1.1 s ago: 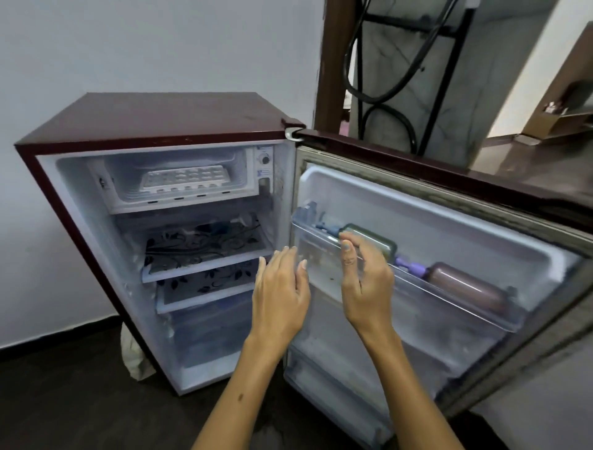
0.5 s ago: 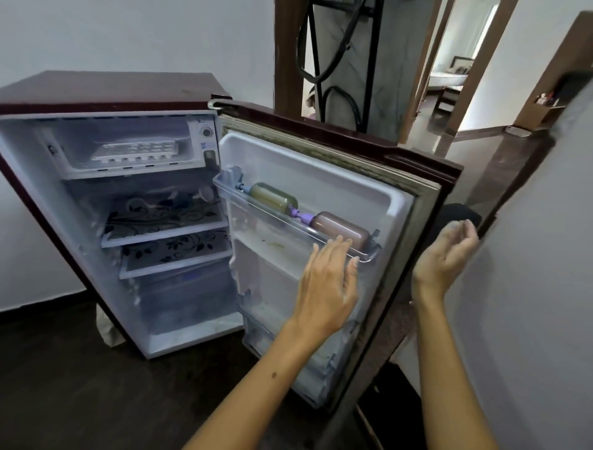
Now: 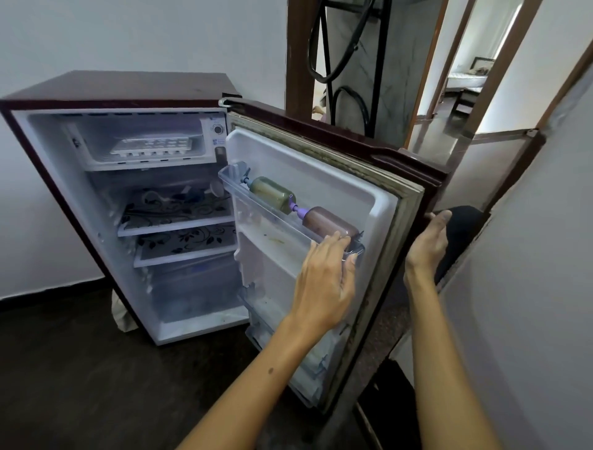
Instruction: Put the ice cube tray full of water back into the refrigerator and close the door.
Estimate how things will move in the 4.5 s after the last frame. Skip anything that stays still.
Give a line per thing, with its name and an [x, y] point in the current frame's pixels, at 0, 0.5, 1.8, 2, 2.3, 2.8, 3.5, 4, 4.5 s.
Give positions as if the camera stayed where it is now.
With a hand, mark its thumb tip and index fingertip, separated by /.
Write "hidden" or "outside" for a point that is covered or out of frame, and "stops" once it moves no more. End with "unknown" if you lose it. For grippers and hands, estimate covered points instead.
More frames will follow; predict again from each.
maroon refrigerator door: [315, 255] [285, 259] [123, 239] [114, 232] [120, 220] [126, 205] [119, 189] [109, 189] [101, 192]
left hand: [351, 254]/[349, 235] [288, 253]/[275, 218] outside outside outside outside [9, 132]/outside [9, 132]/outside outside/[4, 114]
right hand: [448, 215]/[425, 212] [397, 242]/[378, 239] [54, 237]/[62, 258] [21, 223]/[33, 242] [3, 208]/[26, 225] [4, 191]/[32, 202] [9, 175]/[47, 180] [6, 175]/[52, 176] [42, 183]/[55, 179]

